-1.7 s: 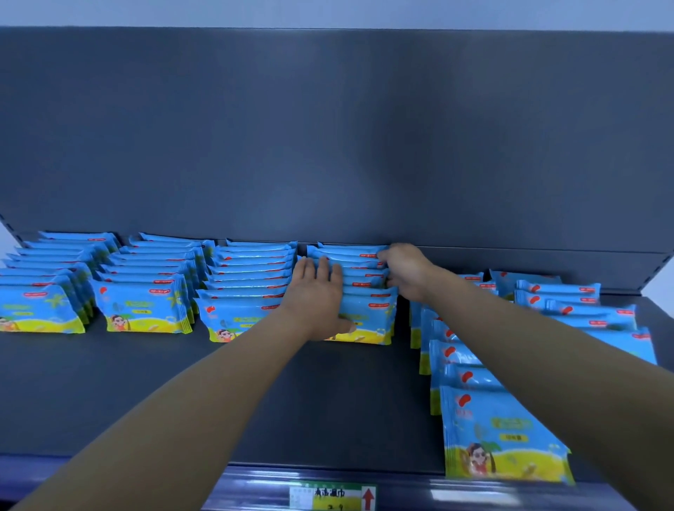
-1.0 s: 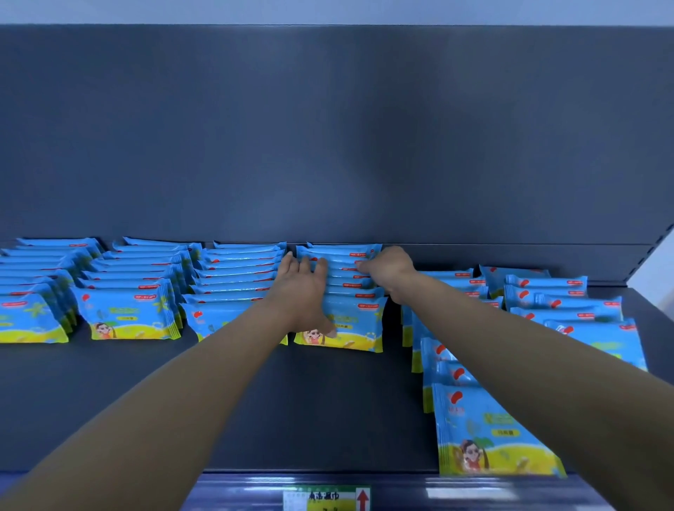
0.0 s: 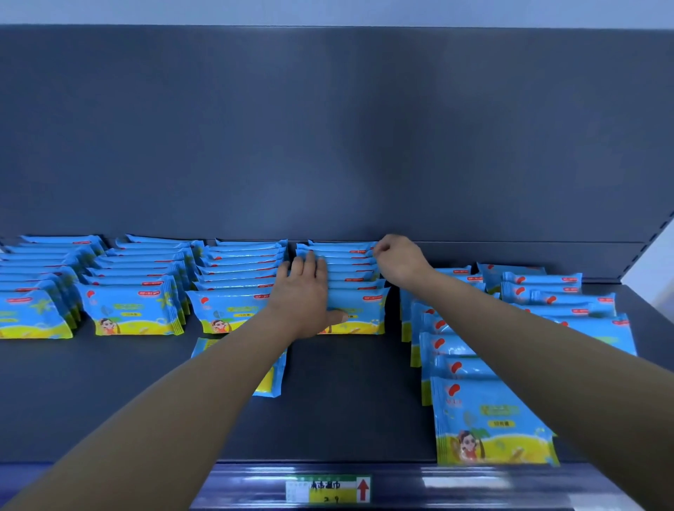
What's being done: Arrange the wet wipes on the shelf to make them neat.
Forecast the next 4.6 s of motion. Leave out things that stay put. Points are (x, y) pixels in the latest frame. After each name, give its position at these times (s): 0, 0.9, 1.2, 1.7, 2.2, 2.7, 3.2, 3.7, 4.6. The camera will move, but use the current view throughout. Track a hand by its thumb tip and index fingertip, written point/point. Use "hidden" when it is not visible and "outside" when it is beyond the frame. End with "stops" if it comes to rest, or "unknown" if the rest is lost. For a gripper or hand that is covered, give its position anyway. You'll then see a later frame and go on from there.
blue wet wipe pack: (247, 368) (247, 368) (247, 368) (247, 368) (247, 368) (247, 368) (247, 368) (254, 347) (349, 322)
row of blue wet wipe packs: (458, 342) (458, 342) (458, 342) (458, 342) (458, 342) (458, 342) (458, 342) (458, 342) (474, 359)
left hand: (350, 309)/(323, 248) (331, 304)/(307, 268) (330, 304)/(304, 277) (307, 306)/(292, 258) (260, 344)/(253, 323) (226, 315)/(244, 285) (255, 345)/(255, 318) (242, 357)/(245, 352) (340, 324)/(333, 267)
right hand: (388, 250)/(380, 254) (377, 271)/(376, 274) (383, 270)/(377, 268) (341, 276)/(352, 254) (324, 294)/(317, 271) (321, 313)/(313, 289) (333, 303)/(318, 285) (346, 306)/(334, 289) (417, 296)/(406, 274)

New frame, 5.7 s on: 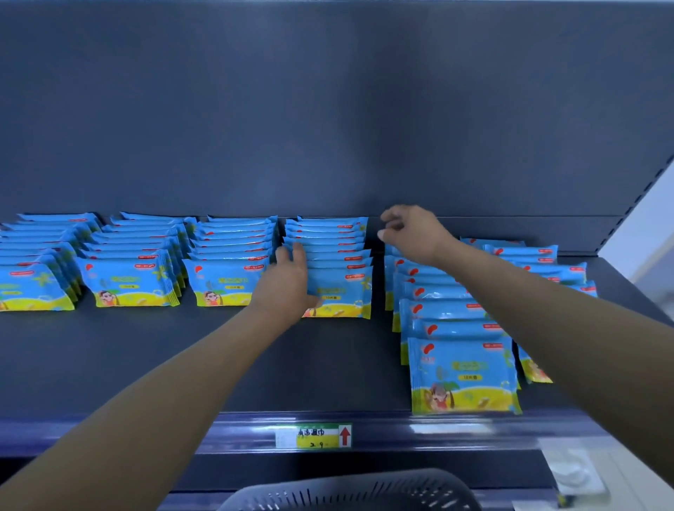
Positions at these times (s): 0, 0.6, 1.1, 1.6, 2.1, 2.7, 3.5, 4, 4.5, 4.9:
row of blue wet wipe packs: (444, 311) (452, 311) (445, 294) (446, 296) (429, 269) (425, 265) (422, 265) (418, 265) stops
blue wet wipe pack: (463, 375) (448, 365) (446, 347) (446, 341) (434, 302) (427, 303) (415, 301) stops
left hand: (322, 298)/(298, 241) (459, 374)/(451, 296) (457, 346)/(439, 270) (449, 342)/(431, 278) (432, 302)/(425, 245) (427, 309)/(415, 233) (432, 303)/(408, 229) (434, 300)/(407, 232) (419, 310)/(414, 233) (420, 308)/(405, 230)
right hand: (380, 228)/(383, 213) (455, 269)/(447, 247) (416, 246)/(434, 265) (408, 248)/(432, 263) (437, 233)/(430, 220) (448, 230)/(442, 229) (459, 240)/(451, 240) (445, 233)/(431, 242) (448, 230)/(438, 224) (439, 219)/(434, 221)

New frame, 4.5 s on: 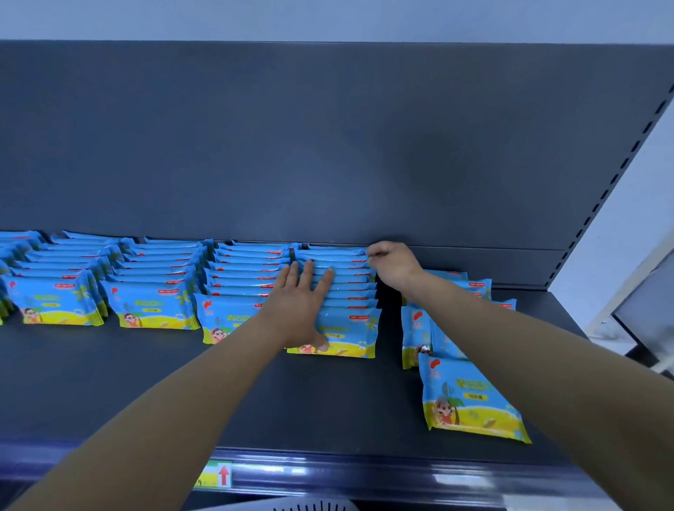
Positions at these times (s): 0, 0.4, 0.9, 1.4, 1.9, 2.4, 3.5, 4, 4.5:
blue wet wipe pack: (336, 332) (337, 332) (338, 334) (338, 329) (339, 329) (337, 328) (321, 327) stops
row of blue wet wipe packs: (455, 342) (455, 342) (455, 342) (455, 342) (455, 342) (455, 342) (454, 324) (442, 291) (435, 290)
left hand: (330, 341)/(331, 261) (332, 339)/(325, 258) (333, 336)/(332, 256) (332, 334)/(329, 257) (333, 335)/(327, 258) (340, 339)/(343, 263) (460, 362)/(446, 299) (444, 320)/(439, 272) (438, 325)/(432, 259)
right hand: (371, 259)/(364, 253) (367, 248)/(361, 249) (372, 248)/(368, 253) (383, 251)/(380, 250) (374, 269)/(369, 268) (392, 264)/(385, 265) (448, 274)/(455, 287) (466, 250)/(456, 263) (467, 242)/(449, 262)

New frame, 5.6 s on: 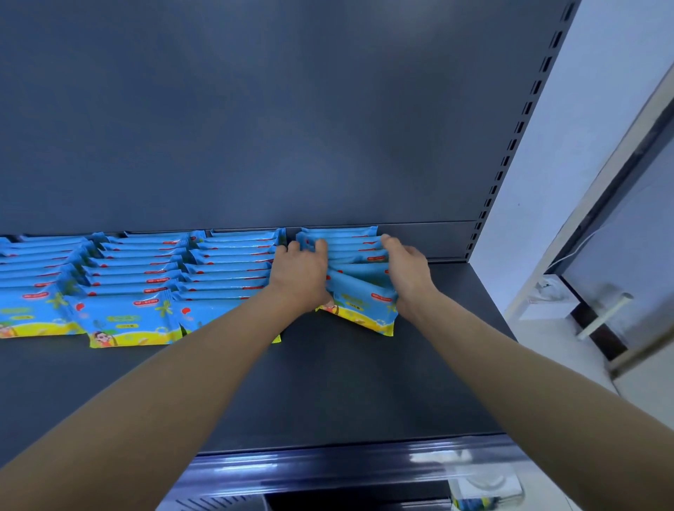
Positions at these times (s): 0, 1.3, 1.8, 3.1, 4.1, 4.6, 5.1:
blue wet wipe pack: (217, 317) (217, 317) (217, 317) (217, 317) (237, 319) (271, 331) (344, 313)
row of blue wet wipe packs: (350, 278) (347, 279) (348, 277) (343, 277) (336, 279) (331, 281) (339, 277)
left hand: (328, 290)/(319, 241) (316, 284)/(324, 248) (307, 276)/(336, 254) (338, 307)/(317, 230) (265, 298)/(253, 280) (263, 324)/(261, 314) (336, 306)/(340, 265)
right hand: (380, 234)/(376, 250) (358, 308)/(379, 272) (375, 302)/(382, 269) (365, 306)/(376, 246) (328, 275)/(337, 236) (326, 268)/(316, 250) (359, 315)/(388, 253)

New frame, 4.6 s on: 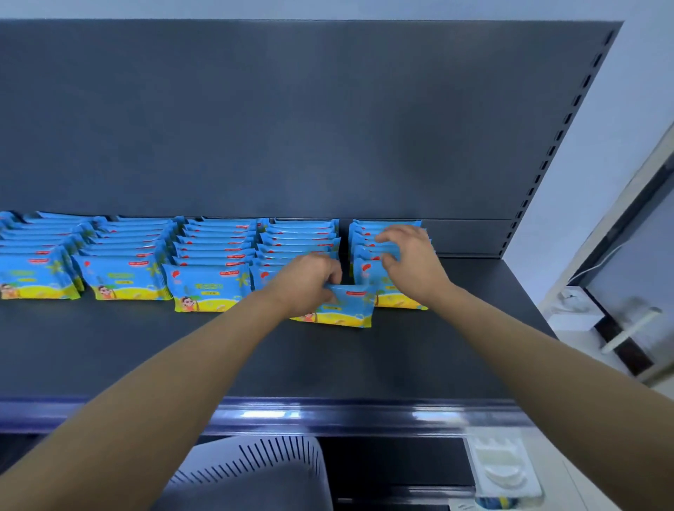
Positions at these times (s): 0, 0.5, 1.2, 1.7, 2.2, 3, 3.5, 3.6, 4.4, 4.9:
blue wet wipe pack: (333, 305) (395, 294) (391, 288) (393, 288) (395, 288) (391, 286) (391, 286) (382, 290) (388, 289) (392, 289)
left hand: (330, 295)/(331, 287) (390, 285)/(395, 250) (371, 287)/(376, 232) (375, 291)/(376, 229) (244, 293)/(231, 229) (207, 291)/(213, 241) (242, 283)/(242, 230) (274, 282)/(274, 228) (371, 295)/(360, 232) (379, 290)/(364, 232)
right hand: (386, 250)/(376, 236) (411, 294)/(437, 243) (411, 300)/(423, 259) (411, 290)/(437, 244) (348, 270)/(352, 231) (315, 286)/(290, 245) (309, 274)/(306, 230) (330, 268)/(333, 222) (400, 287)/(415, 239) (403, 283)/(406, 254)

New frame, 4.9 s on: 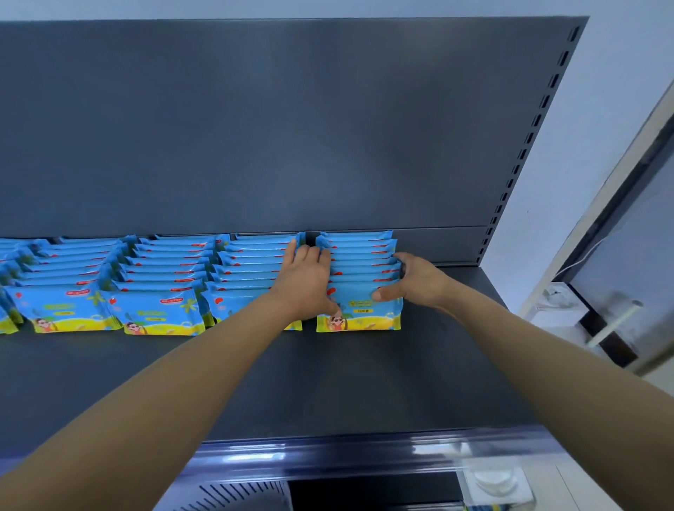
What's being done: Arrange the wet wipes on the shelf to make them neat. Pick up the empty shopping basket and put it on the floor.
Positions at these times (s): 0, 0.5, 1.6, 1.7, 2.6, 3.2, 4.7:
gray plastic shopping basket: (226, 497) (226, 497) (226, 497) (226, 497) (226, 497) outside outside
left hand: (345, 309)/(329, 246) (355, 318)/(338, 239) (351, 312)/(338, 244) (350, 311)/(342, 246) (289, 312)/(294, 277) outside outside
right hand: (370, 301)/(375, 267) (390, 243)/(377, 248) (387, 314)/(394, 283) (387, 310)/(393, 285) (345, 295)/(346, 265) outside/(238, 490) unknown

